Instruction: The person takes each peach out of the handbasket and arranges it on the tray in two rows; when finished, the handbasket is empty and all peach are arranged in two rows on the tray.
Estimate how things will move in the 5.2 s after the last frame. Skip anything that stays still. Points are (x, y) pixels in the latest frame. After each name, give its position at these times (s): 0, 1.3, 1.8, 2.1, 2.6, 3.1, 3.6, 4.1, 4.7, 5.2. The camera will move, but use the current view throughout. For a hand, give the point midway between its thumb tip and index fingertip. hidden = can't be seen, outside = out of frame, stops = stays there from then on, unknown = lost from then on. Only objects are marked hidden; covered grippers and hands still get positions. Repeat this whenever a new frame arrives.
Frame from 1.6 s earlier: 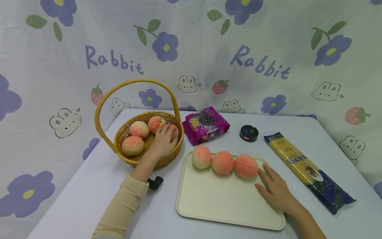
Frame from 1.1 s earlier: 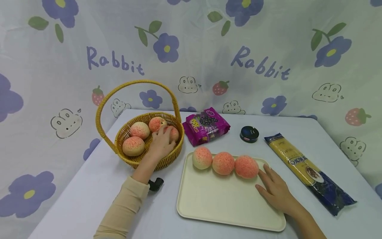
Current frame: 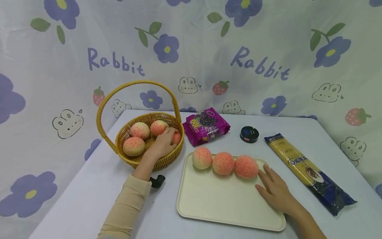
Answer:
pink and cream peach: (173, 136) (171, 138) (172, 135) (171, 132) (184, 132) (197, 135) (210, 141) (227, 153) (250, 170) (262, 191)
left hand: (173, 138) (172, 141) (172, 136) (174, 133) (187, 134) (201, 138) (215, 146) (232, 161) (255, 180) (266, 202)

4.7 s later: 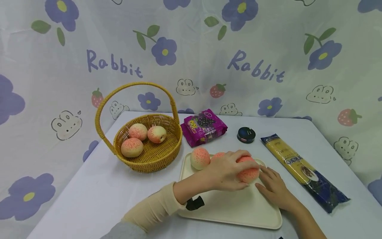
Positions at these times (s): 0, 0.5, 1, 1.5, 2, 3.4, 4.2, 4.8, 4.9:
pink and cream peach: (247, 169) (259, 190) (265, 199) (269, 206) (272, 210) stops
left hand: (252, 178) (262, 200) (269, 211) (272, 217) (277, 222) (269, 204) (229, 168) (194, 146) (190, 144)

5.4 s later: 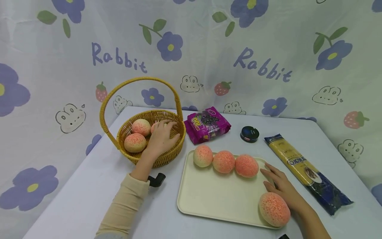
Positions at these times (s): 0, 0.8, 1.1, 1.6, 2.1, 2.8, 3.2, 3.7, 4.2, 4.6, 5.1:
pink and cream peach: (158, 129) (161, 130) (162, 130) (166, 132) (169, 134) (170, 137) (172, 139) (171, 137) (172, 130) (174, 126) (185, 128)
left hand: (174, 129) (158, 128) (161, 129) (165, 131) (167, 133) (171, 139) (172, 141) (171, 138) (174, 131) (177, 128) (188, 130)

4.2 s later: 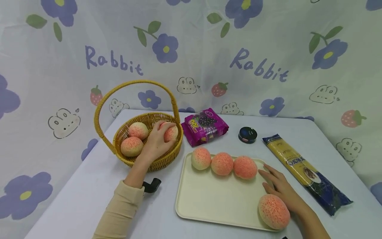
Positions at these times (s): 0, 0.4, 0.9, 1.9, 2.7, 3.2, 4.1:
pink and cream peach: (169, 133) (170, 128) (182, 130) (210, 143) (226, 158) (240, 173) (247, 194)
left hand: (170, 133) (174, 130) (185, 133) (214, 149) (232, 164) (246, 181) (254, 203)

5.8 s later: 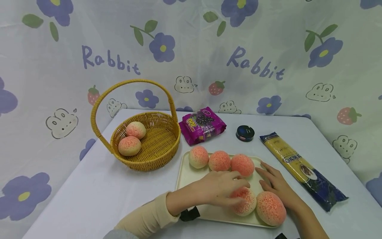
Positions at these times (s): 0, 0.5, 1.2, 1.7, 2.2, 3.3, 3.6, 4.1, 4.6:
pink and cream peach: (130, 146) (130, 146) (130, 146) (130, 146) (130, 146) (131, 145) (135, 145) (139, 146) (139, 143)
left hand: (244, 197) (228, 181) (202, 167) (178, 154) (161, 148) (134, 141) (136, 142) (138, 143) (140, 140)

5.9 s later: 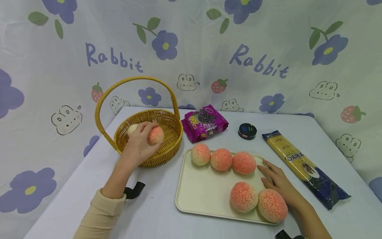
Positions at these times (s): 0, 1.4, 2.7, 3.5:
pink and cream peach: (153, 135) (188, 153) (215, 181) (220, 190)
left hand: (155, 135) (192, 157) (219, 188) (224, 199)

